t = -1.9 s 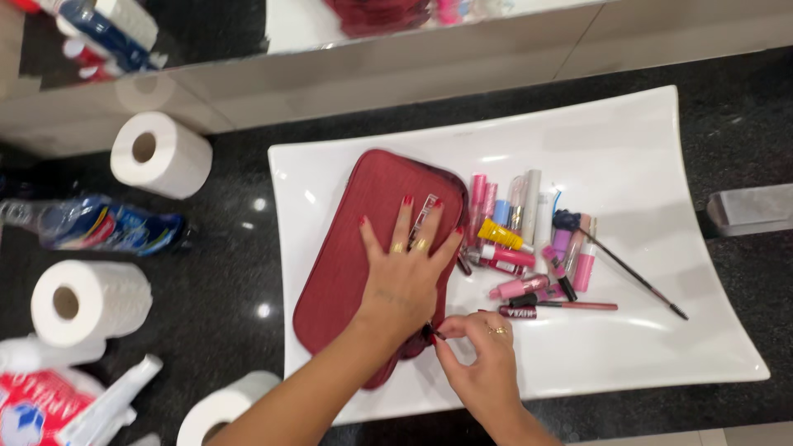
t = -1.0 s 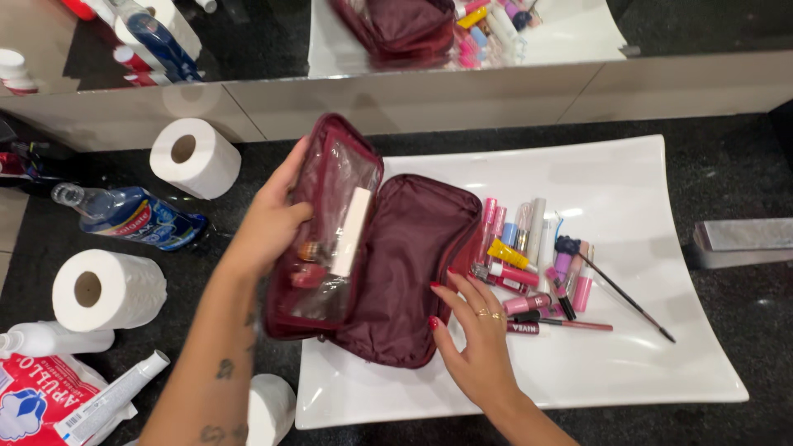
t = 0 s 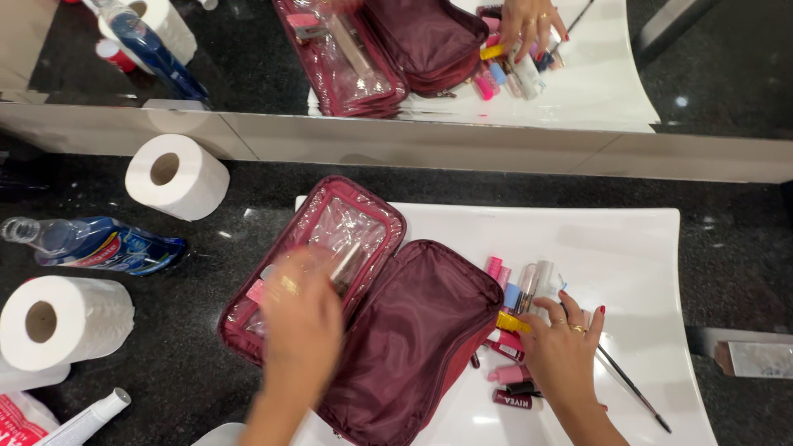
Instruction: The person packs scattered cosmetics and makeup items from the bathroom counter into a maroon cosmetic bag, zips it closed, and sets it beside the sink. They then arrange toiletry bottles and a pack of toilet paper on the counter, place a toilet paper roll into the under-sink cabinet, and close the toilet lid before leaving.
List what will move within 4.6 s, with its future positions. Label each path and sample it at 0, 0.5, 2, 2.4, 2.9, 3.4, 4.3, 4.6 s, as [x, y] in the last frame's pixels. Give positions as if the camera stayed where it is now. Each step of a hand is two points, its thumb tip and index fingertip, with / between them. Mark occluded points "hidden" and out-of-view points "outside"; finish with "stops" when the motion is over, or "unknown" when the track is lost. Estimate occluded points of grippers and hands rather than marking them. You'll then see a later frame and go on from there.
yellow lip balm tube: [513, 323] [453, 309] [462, 295] stops
lip gloss with bright pink cap: [493, 268] [493, 268] [484, 275] [442, 299] [459, 317] stops
lip gloss with light pink cap: [503, 276] hidden hidden hidden [511, 286] [424, 304] [453, 313] [453, 313]
thin black makeup brush: [632, 388] [632, 388] [632, 388] [632, 388] [632, 388] [632, 388] [621, 404] outside
left hand: [325, 293]/[329, 265] [454, 424]/[450, 389] [429, 337]/[422, 303] [467, 350]/[456, 306] [460, 341]/[447, 299] [437, 354]/[410, 310] [478, 399]/[470, 354] [399, 425]/[388, 382]
right hand: [525, 337]/[524, 321] [466, 331]/[474, 319] [482, 287]/[483, 275] [468, 332]/[462, 302] [511, 283]/[522, 288] [427, 312]/[431, 301] [620, 397]/[619, 383] [467, 400]/[454, 397]

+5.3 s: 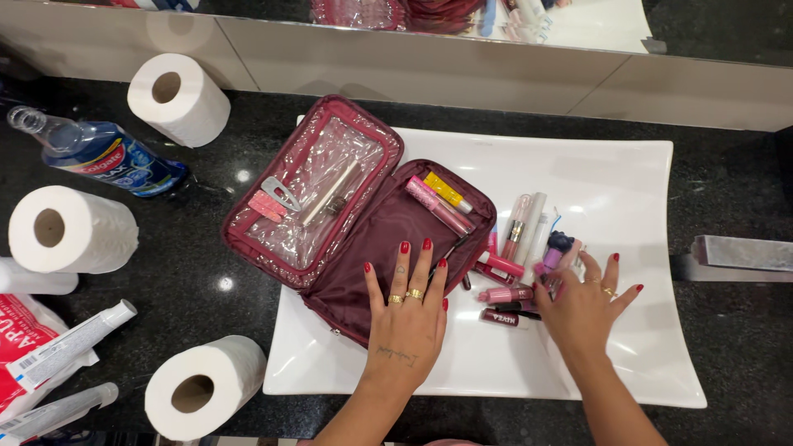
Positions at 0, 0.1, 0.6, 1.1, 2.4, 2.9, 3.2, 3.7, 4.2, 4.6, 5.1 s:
pink and black lip gloss: [545, 285] [544, 284] [445, 231] [441, 217] stops
pearl white mascara tube: [529, 228] [529, 228] [529, 228] [529, 228] [444, 251] [429, 232] [433, 245] [429, 233] [421, 230] stops
plain white tube: [539, 245] [539, 245] [539, 245] [539, 245] [539, 245] [539, 245] [540, 236] [541, 218] [339, 279] [353, 307] [370, 313]
left hand: [442, 307]/[440, 267] [447, 303]/[444, 265] [406, 288]/[395, 247] [409, 281]/[399, 238] [412, 232]/[419, 222] [415, 231]/[424, 225] [411, 236]/[423, 222] [385, 222]/[403, 202] [318, 260]/[324, 231] [342, 272]/[351, 252] [491, 323]/[501, 301]
right hand: [539, 288]/[553, 280] [539, 288]/[552, 286] [444, 240]/[451, 225] [520, 223]/[532, 213] [451, 268]/[458, 250] [466, 247]/[471, 230] [532, 237]/[548, 223] [530, 226]/[545, 224] [341, 289]/[353, 276] [407, 297]/[411, 279] [538, 303]/[529, 286]

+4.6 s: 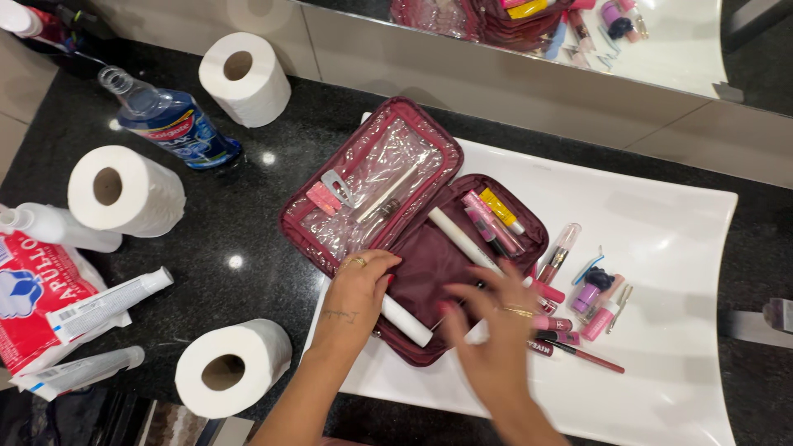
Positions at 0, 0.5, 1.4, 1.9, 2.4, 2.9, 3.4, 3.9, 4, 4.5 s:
chunky pink lip tint bottle: [553, 325] [554, 325] [446, 298] [412, 302] stops
maroon Nivea lip balm: [541, 347] [541, 347] [541, 347] [541, 347] [543, 334] [438, 288] [430, 285] [423, 282] stops
purple gloss tube with black cap: [559, 337] [559, 337] [559, 337] [559, 337] [559, 337] [559, 337] [559, 337] [560, 329] [573, 327] [454, 273]
left hand: [385, 278]/[397, 259] [525, 352]/[538, 331] [424, 297]/[434, 276] [422, 295]/[439, 273] [507, 329]/[517, 310] [405, 286]/[412, 252] [471, 322]/[477, 283] [533, 340]/[544, 313] [543, 339]/[551, 313] [426, 260]/[436, 250]
right hand: [449, 314]/[455, 296] [569, 338]/[563, 319] [453, 322]/[463, 307] [523, 329]/[532, 313] [552, 346]/[556, 329] [437, 298]/[446, 283] [547, 325]/[553, 310] [558, 341]/[560, 327] [570, 336]/[571, 324] [449, 281]/[454, 267]

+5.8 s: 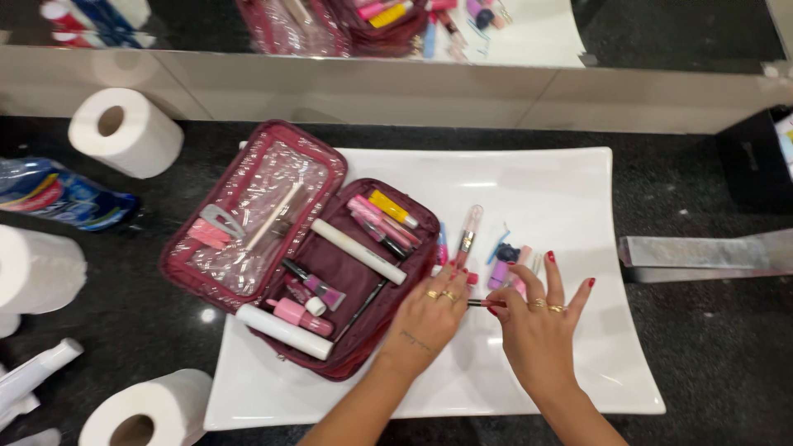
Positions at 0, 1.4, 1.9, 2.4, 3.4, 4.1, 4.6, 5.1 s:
red lip pencil with black cap: [493, 304] [328, 270] stops
metal tweezers: [537, 264] [537, 264] [531, 307] [505, 313] hidden hidden hidden hidden
hot pink lip tint with white cap: [462, 276] [462, 276] [462, 276] [462, 276] [458, 271] [374, 232] stops
nude lip gloss with clear cap: [468, 237] [468, 237] [468, 237] [468, 237] [468, 237] [468, 237] [469, 236] [449, 206]
left hand: [453, 306]/[461, 287] [493, 311]/[509, 277] [500, 315]/[507, 297] [475, 319]/[482, 302] [425, 282]/[427, 262] [355, 248]/[352, 227] [405, 255]/[405, 234] [337, 255]/[300, 224]
right hand: [492, 306]/[497, 299] [526, 313]/[545, 253] [546, 313]/[544, 304] [526, 320]/[523, 315] [466, 280]/[472, 264] [380, 241]/[391, 233] [471, 240]/[486, 241] [442, 228]/[456, 223]

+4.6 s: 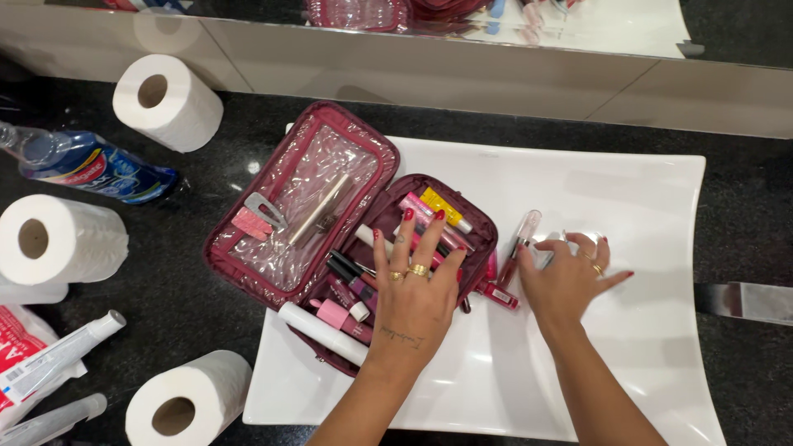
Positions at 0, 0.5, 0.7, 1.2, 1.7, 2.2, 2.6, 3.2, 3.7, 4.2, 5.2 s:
nude lip gloss with clear cap: [519, 247] [511, 224] [403, 241] [387, 282] stops
red lip gloss with white label: [497, 295] [497, 295] [497, 295] [497, 295] [512, 302] [447, 282] [399, 249] hidden hidden hidden [397, 248]
pink lip gloss with blue cap: hidden hidden hidden hidden hidden hidden hidden [496, 269] [515, 243] [401, 285] [383, 305]
left hand: [456, 274]/[458, 252] [381, 266]/[344, 231] [387, 272]/[328, 225] [384, 290]/[344, 241] [496, 314]/[503, 281] [361, 257]/[354, 223] [382, 248]/[366, 209] [435, 278]/[442, 248] [403, 259]/[403, 229] [332, 256]/[325, 223] [397, 306]/[405, 277]
right hand: [519, 250]/[536, 252] [497, 243]/[512, 238] [412, 269]/[424, 255] [494, 272]/[504, 255] [513, 311]/[516, 297] [459, 308]/[466, 286] [415, 275]/[423, 249] [483, 296]/[489, 230] [505, 283]/[519, 207] [424, 315]/[375, 249] [467, 311]/[479, 294]

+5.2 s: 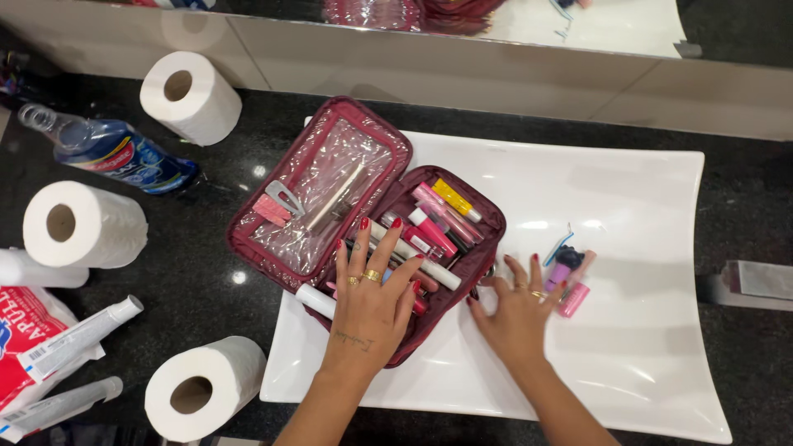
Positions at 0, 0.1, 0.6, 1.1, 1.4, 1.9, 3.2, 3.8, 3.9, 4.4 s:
slim dark red lip gloss: hidden [477, 289] [527, 289] [414, 306] [408, 314] hidden hidden hidden hidden hidden
purple bottle with dark blue cap: [563, 266] [563, 266] [563, 266] [563, 266] [563, 266] [563, 266] [389, 298] stops
small blue interdental brush: [558, 247] [558, 247] [558, 247] [558, 247] [558, 247] [558, 247] [558, 247] [515, 215] [514, 215] hidden
left hand: [410, 288]/[418, 260] [414, 293]/[424, 264] [384, 277]/[394, 250] [359, 298]/[362, 275] [350, 297]/[353, 272] [370, 300]/[373, 269] [348, 289]/[344, 259] [445, 292]/[448, 260] [442, 286]/[444, 254] [351, 272]/[347, 238]
right hand: [475, 301]/[486, 285] [469, 297]/[479, 288] [541, 304]/[541, 290] [437, 292]/[423, 285] [422, 306]/[422, 296] [511, 290]/[542, 261] [414, 324]/[360, 279] [534, 226]/[522, 213] [527, 225]/[519, 211] [504, 241]/[508, 238]

